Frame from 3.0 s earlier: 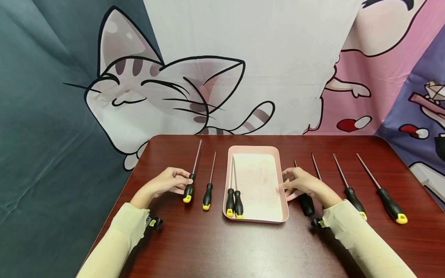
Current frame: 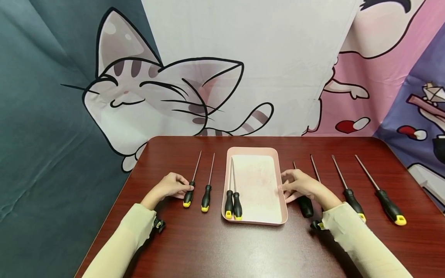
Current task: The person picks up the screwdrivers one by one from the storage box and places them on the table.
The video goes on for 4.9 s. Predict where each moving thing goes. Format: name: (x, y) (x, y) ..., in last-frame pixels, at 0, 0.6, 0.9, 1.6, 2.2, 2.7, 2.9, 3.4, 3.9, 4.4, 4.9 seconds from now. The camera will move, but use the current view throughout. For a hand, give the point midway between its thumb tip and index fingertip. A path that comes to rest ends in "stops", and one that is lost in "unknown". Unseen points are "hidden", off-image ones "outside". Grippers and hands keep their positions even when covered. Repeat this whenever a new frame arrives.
left hand: (189, 189) (189, 183) (195, 181) (210, 184) (227, 187) (235, 192) (237, 194) (238, 195) (238, 196) (240, 198) (242, 199)

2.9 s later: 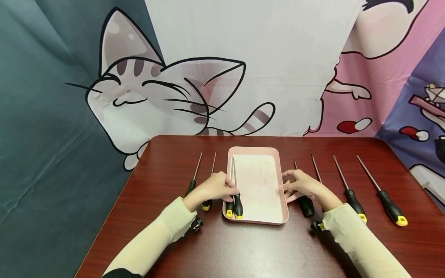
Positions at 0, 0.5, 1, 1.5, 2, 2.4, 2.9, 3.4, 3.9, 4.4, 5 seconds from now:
left hand: (238, 193) (239, 195) (239, 195) (241, 197) stops

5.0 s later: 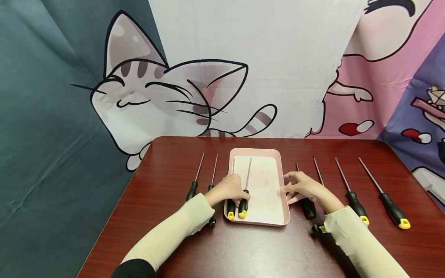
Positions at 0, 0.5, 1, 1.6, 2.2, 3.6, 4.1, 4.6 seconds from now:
black and yellow screwdriver: (246, 190) (248, 190) (250, 188) (249, 187) (245, 184) (225, 180) (215, 179) (204, 177)
left hand: (244, 199) (245, 200) (247, 199) (247, 198) (244, 195) (223, 190) (212, 188) (201, 187)

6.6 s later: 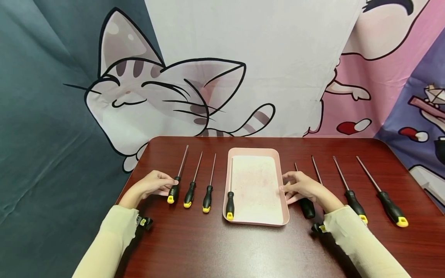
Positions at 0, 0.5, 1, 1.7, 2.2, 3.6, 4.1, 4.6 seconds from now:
left hand: (176, 184) (173, 186) (173, 186) (172, 188) (173, 188) (182, 180) (201, 181) (225, 188)

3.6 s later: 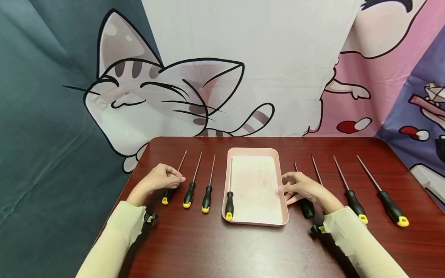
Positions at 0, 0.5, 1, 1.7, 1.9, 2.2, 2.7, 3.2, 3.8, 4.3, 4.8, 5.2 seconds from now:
black and yellow screwdriver: (230, 192) (230, 192) (230, 192) (230, 192) (230, 192) (230, 192) (233, 192) (234, 193) (241, 193) stops
left hand: (181, 180) (200, 181) (224, 188) (236, 193) (237, 194) (237, 195) (236, 197) (237, 199) (237, 200) stops

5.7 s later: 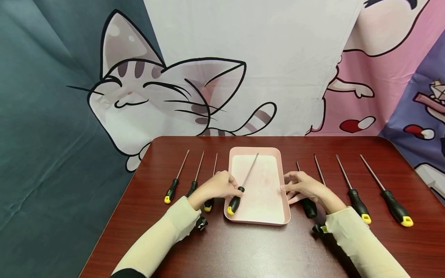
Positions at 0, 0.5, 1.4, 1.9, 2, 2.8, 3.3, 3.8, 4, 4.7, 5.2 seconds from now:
black and yellow screwdriver: (242, 187) (237, 183) (224, 178) (217, 173) (217, 173) (200, 170) (188, 170) (176, 170) (173, 168) (163, 169) (160, 170)
left hand: (239, 196) (234, 191) (222, 184) (216, 179) (215, 179) (197, 176) (185, 177) (172, 176) (169, 175) (159, 175) (155, 176)

